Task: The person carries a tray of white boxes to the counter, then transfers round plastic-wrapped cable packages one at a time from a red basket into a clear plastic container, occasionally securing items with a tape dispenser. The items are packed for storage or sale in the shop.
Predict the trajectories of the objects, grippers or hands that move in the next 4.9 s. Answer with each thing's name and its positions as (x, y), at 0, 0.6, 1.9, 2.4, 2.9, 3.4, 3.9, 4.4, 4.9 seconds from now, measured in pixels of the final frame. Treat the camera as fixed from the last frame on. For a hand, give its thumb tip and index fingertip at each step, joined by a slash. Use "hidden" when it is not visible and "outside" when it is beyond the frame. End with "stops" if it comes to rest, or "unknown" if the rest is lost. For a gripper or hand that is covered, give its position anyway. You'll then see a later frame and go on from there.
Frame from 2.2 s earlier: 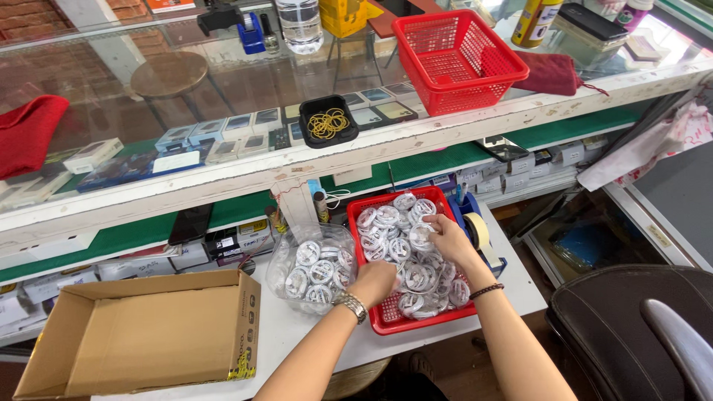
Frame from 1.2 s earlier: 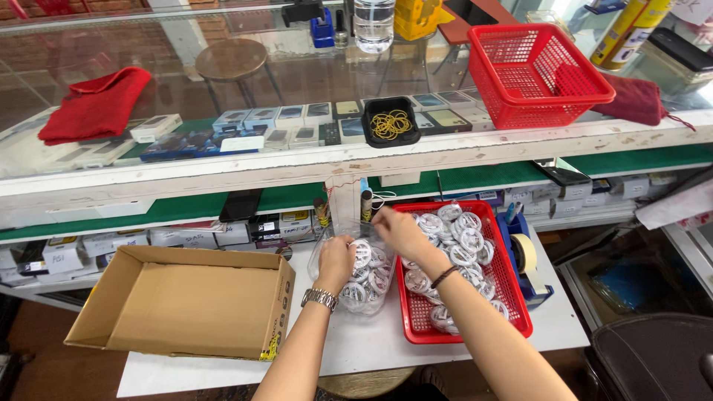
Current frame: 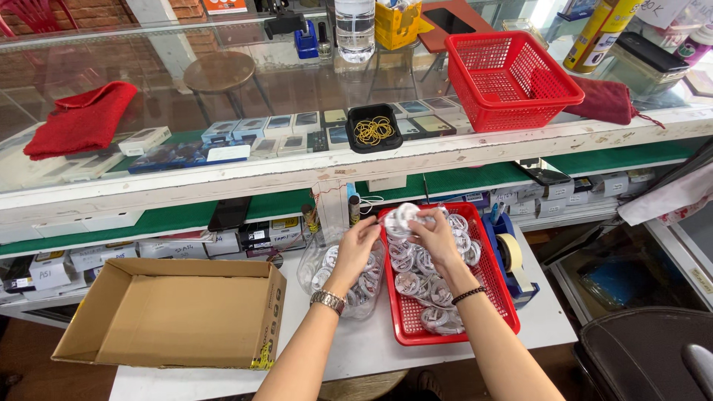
wrapped white cable coil: (404, 217) (313, 223) (329, 264) hidden hidden hidden hidden hidden hidden
wrapped white cable coil: hidden hidden hidden (427, 260) (391, 223) (334, 274) hidden hidden hidden
wrapped white cable coil: hidden hidden hidden hidden hidden hidden (407, 283) (408, 280) (358, 270)
left hand: (376, 228)/(378, 221) (305, 227)/(307, 216) (341, 285)/(341, 282) (383, 254)/(384, 249) (340, 236)/(343, 232) (326, 271)/(324, 269) (353, 249)/(351, 251) (376, 248)/(382, 246) (358, 260)/(354, 253)
right hand: (410, 222)/(416, 214) (335, 259)/(336, 240) (343, 270)/(332, 254) (426, 263)/(428, 241) (398, 225)/(404, 213) (329, 288)/(330, 282) (399, 234)/(398, 236) (407, 275)/(411, 269) (370, 241)/(370, 228)

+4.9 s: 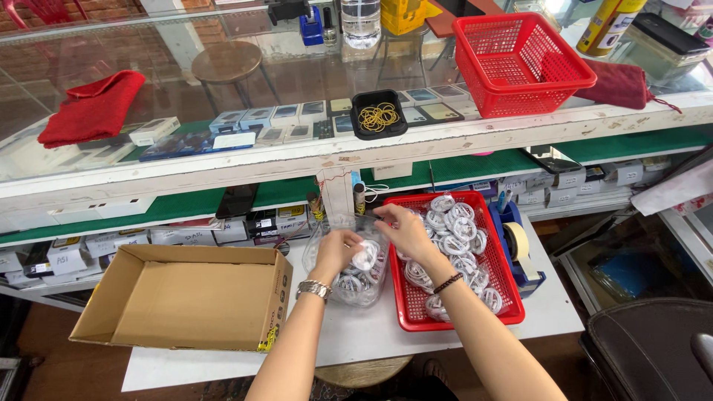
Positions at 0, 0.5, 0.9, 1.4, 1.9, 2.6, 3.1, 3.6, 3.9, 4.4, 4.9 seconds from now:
wrapped white cable coil: hidden hidden hidden hidden (460, 217) (415, 211) (365, 242) (358, 258) (356, 263) hidden hidden
wrapped white cable coil: hidden hidden hidden hidden hidden hidden (346, 261) (345, 250) (343, 242) hidden hidden
left hand: (364, 246)/(360, 238) (380, 256)/(371, 246) (392, 224)/(389, 222) (393, 226)/(391, 225) (393, 229)/(392, 228) (373, 226)/(375, 222) (346, 253)/(343, 247) (335, 249)/(341, 244) (346, 254)/(352, 246) (360, 254)/(356, 256) (341, 217)/(342, 217)
right hand: (376, 226)/(377, 213) (439, 251)/(443, 252) (415, 286)/(427, 261) (436, 257)/(439, 253) (452, 224)/(453, 215) (416, 220)/(420, 214) (376, 236)/(372, 223) (372, 268)/(360, 268) (369, 264)/(357, 266) (421, 229)/(414, 227) (418, 216)/(424, 206)

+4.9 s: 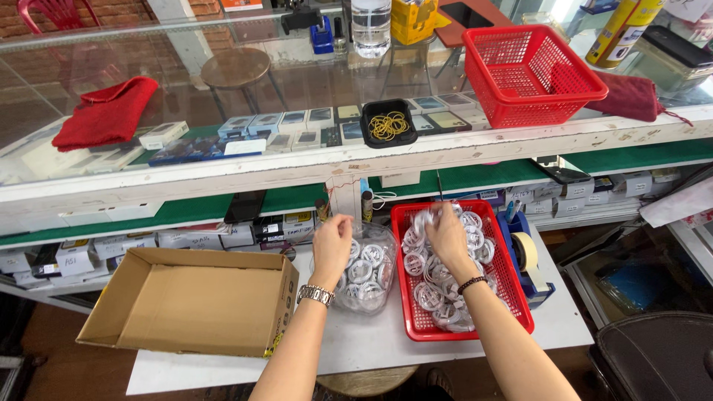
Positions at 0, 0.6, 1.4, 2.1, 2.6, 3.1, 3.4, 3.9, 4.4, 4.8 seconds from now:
wrapped white cable coil: (424, 222) (349, 272) hidden hidden hidden hidden hidden hidden hidden hidden
bunch of wrapped white cable coils: hidden hidden (413, 241) (414, 224) (338, 222) (334, 229) (339, 229) (347, 249) (349, 250) hidden
wrapped white cable coil: hidden hidden hidden (414, 243) (374, 247) (370, 252) (370, 255) hidden hidden hidden
left hand: (349, 221)/(349, 221) (340, 235)/(340, 234) (390, 242)/(392, 241) (405, 229)/(401, 215) (334, 226)/(325, 215) (330, 230)/(318, 218) (332, 227)/(329, 218) (335, 249)/(336, 239) (347, 258)/(346, 257) (415, 237)/(415, 235)
right hand: (425, 222)/(432, 213) (354, 274)/(352, 273) (407, 239)/(424, 223) (429, 223)/(423, 215) (377, 239)/(372, 231) (377, 259)/(373, 258) (354, 236)/(348, 224) (374, 260)/(365, 250) (361, 278)/(359, 275) (442, 250)/(444, 252)

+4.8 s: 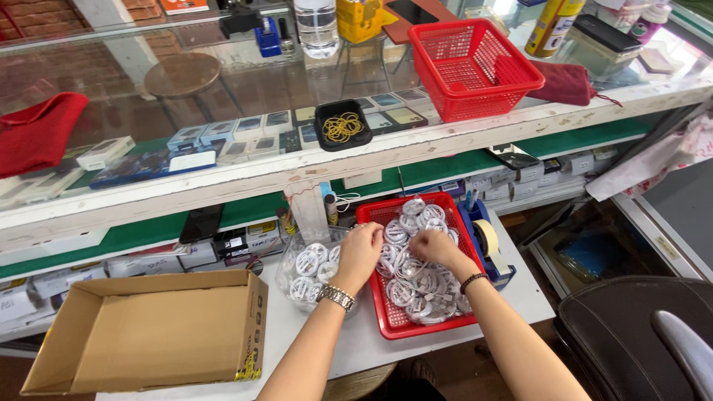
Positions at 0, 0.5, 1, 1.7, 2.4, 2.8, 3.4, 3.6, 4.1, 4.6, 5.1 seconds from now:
wrapped white cable coil: hidden (383, 256) (334, 241) (328, 254) hidden hidden hidden hidden hidden hidden hidden
bunch of wrapped white cable coils: hidden hidden hidden (400, 295) (402, 291) (346, 243) (324, 261) (321, 258) hidden hidden hidden
wrapped white cable coil: hidden hidden hidden hidden hidden hidden hidden hidden hidden (423, 306) (379, 252)
wrapped white cable coil: hidden hidden hidden hidden hidden hidden hidden hidden hidden (440, 299) (422, 216)
left hand: (380, 232)/(380, 230) (371, 230)/(374, 228) (331, 244)/(320, 234) (340, 260)/(337, 258) (356, 238)/(359, 237) (332, 235)/(335, 224) (335, 280)/(328, 257) (338, 287)/(332, 258) (405, 253)/(403, 242) (430, 319)/(415, 307) (371, 251)/(367, 244)
right hand: (409, 242)/(411, 243) (389, 251)/(390, 249) (355, 231)/(353, 224) (378, 233)/(375, 229) (399, 292)/(395, 276) (353, 240)/(349, 221) (342, 258)/(337, 255) (337, 265)/(332, 256) (431, 243)/(439, 244) (439, 291)/(446, 276) (428, 218)/(430, 204)

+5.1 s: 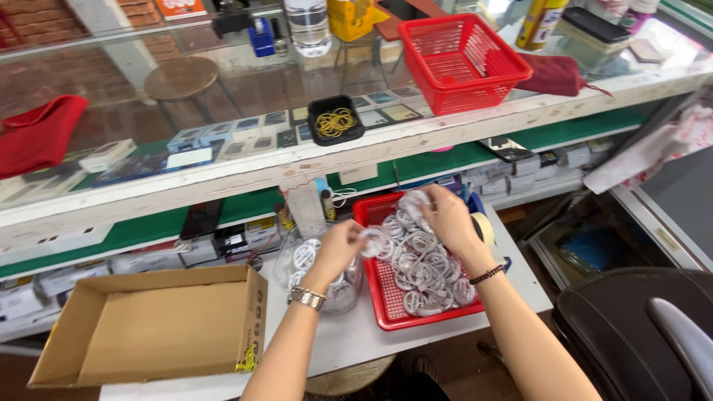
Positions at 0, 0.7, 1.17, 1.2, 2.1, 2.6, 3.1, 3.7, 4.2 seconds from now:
wrapped white cable coil: (374, 242) (310, 249) hidden hidden hidden hidden hidden hidden hidden
wrapped white cable coil: (416, 206) (318, 269) hidden hidden hidden hidden hidden hidden hidden
wrapped white cable coil: hidden hidden hidden hidden hidden (354, 231) (310, 247) hidden hidden
wrapped white cable coil: hidden hidden hidden hidden hidden (413, 216) (326, 242) (328, 243) hidden
left hand: (366, 240)/(362, 234) (308, 268)/(309, 275) (332, 228)/(335, 222) (340, 221)/(342, 217) (445, 320)/(439, 318) (353, 229)/(351, 219) (302, 246)/(305, 240) (322, 251)/(322, 255) (377, 246)/(371, 241)
right hand: (422, 207)/(424, 194) (323, 285)/(319, 277) (345, 240)/(346, 233) (355, 232)/(356, 226) (440, 305)/(444, 294) (420, 220)/(415, 204) (340, 243)/(328, 225) (343, 232)/(339, 226) (419, 246)/(438, 243)

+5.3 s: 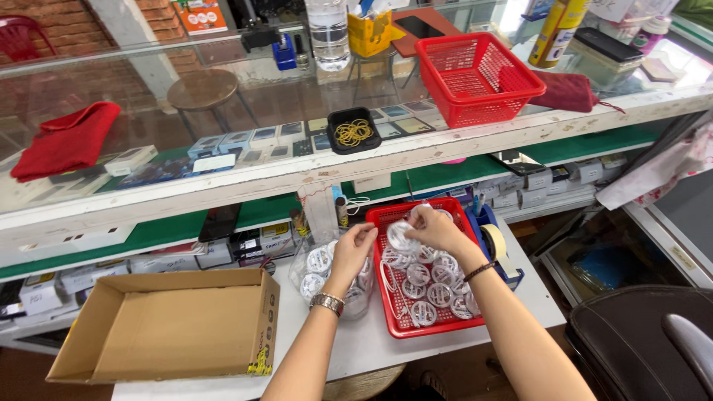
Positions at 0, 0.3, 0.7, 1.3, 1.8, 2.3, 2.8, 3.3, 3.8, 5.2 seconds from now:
bunch of wrapped white cable coils: (403, 235) (343, 231) (336, 248) (329, 257) (335, 270) hidden hidden hidden hidden hidden
wrapped white cable coil: hidden hidden hidden hidden hidden hidden (424, 253) (391, 231) (320, 237) hidden
wrapped white cable coil: hidden hidden hidden hidden hidden hidden hidden (399, 269) (365, 228) (343, 254)
left hand: (376, 232)/(375, 229) (332, 231)/(332, 224) (313, 258)/(320, 248) (313, 269)/(319, 267) (335, 293)/(330, 280) (404, 246)/(398, 245) (423, 263)/(418, 252) (393, 232)/(392, 231) (318, 238)/(314, 232) (328, 248)/(330, 241)
right hand: (408, 236)/(414, 229) (353, 236)/(350, 221) (343, 252)/(339, 234) (344, 273)/(333, 259) (349, 280)/(348, 280) (418, 222)/(424, 223) (433, 266)/(436, 257) (404, 274)/(399, 251) (370, 231)/(376, 217) (354, 263)/(348, 252)

